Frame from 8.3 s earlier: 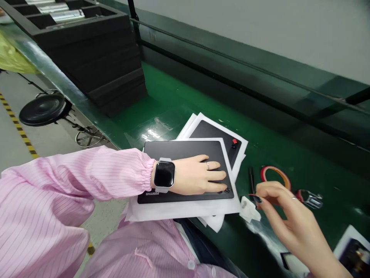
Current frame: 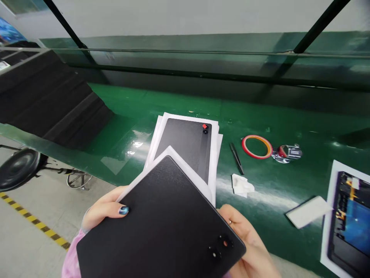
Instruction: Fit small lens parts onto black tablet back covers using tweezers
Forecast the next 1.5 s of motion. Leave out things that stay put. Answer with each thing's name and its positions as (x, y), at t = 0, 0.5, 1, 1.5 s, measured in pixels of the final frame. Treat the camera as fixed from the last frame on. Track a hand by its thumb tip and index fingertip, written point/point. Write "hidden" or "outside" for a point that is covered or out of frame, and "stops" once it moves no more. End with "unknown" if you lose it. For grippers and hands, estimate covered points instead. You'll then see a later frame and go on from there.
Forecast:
right hand: (224, 232)/(220, 230) (226, 238)/(223, 236) (231, 234)/(235, 239) (228, 243)/(236, 248)

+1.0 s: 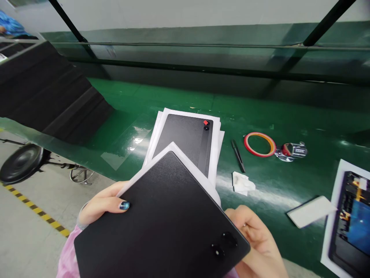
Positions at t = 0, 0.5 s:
right hand: (230, 232)/(234, 237) (226, 241)/(234, 246)

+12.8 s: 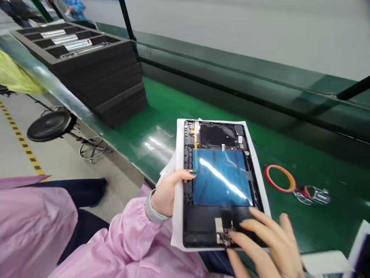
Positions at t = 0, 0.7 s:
left hand: (194, 175)/(204, 171) (191, 176)/(195, 177)
right hand: (238, 239)/(227, 235) (232, 242)/(211, 233)

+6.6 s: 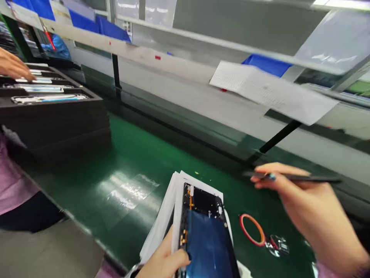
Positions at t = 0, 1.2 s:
black tablet back cover: (207, 234) (213, 254)
white foam protective sheet: (176, 224) (183, 231)
black tweezers: (292, 178) (218, 229)
left hand: (187, 265)/(199, 232) outside/(204, 231)
right hand: (259, 172)/(257, 173) (199, 227)/(203, 234)

